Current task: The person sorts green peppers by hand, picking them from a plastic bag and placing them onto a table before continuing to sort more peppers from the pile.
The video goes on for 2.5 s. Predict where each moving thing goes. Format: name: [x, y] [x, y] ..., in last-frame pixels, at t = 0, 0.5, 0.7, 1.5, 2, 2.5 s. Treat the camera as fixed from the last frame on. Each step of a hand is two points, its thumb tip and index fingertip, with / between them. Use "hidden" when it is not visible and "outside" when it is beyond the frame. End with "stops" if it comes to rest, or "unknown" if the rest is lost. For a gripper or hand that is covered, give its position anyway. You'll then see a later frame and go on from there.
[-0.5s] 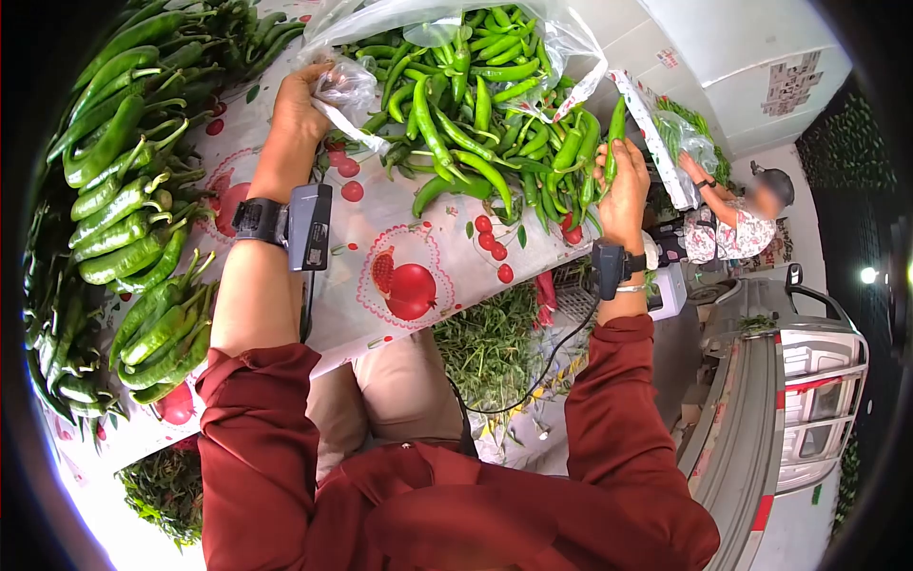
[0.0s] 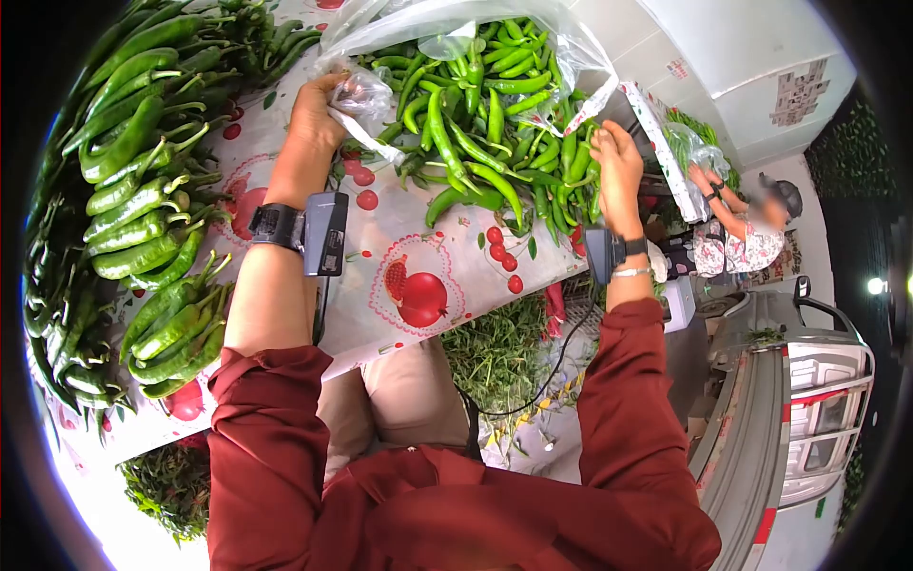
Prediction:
long green pepper: [442, 137] [442, 137] [442, 137] [448, 131] [516, 113] [544, 98]
right hand: [603, 132]/[604, 125] [577, 217]/[574, 205] [576, 214]/[574, 204] [447, 149]/[464, 122] [525, 99]/[517, 106] [550, 92]/[551, 93]

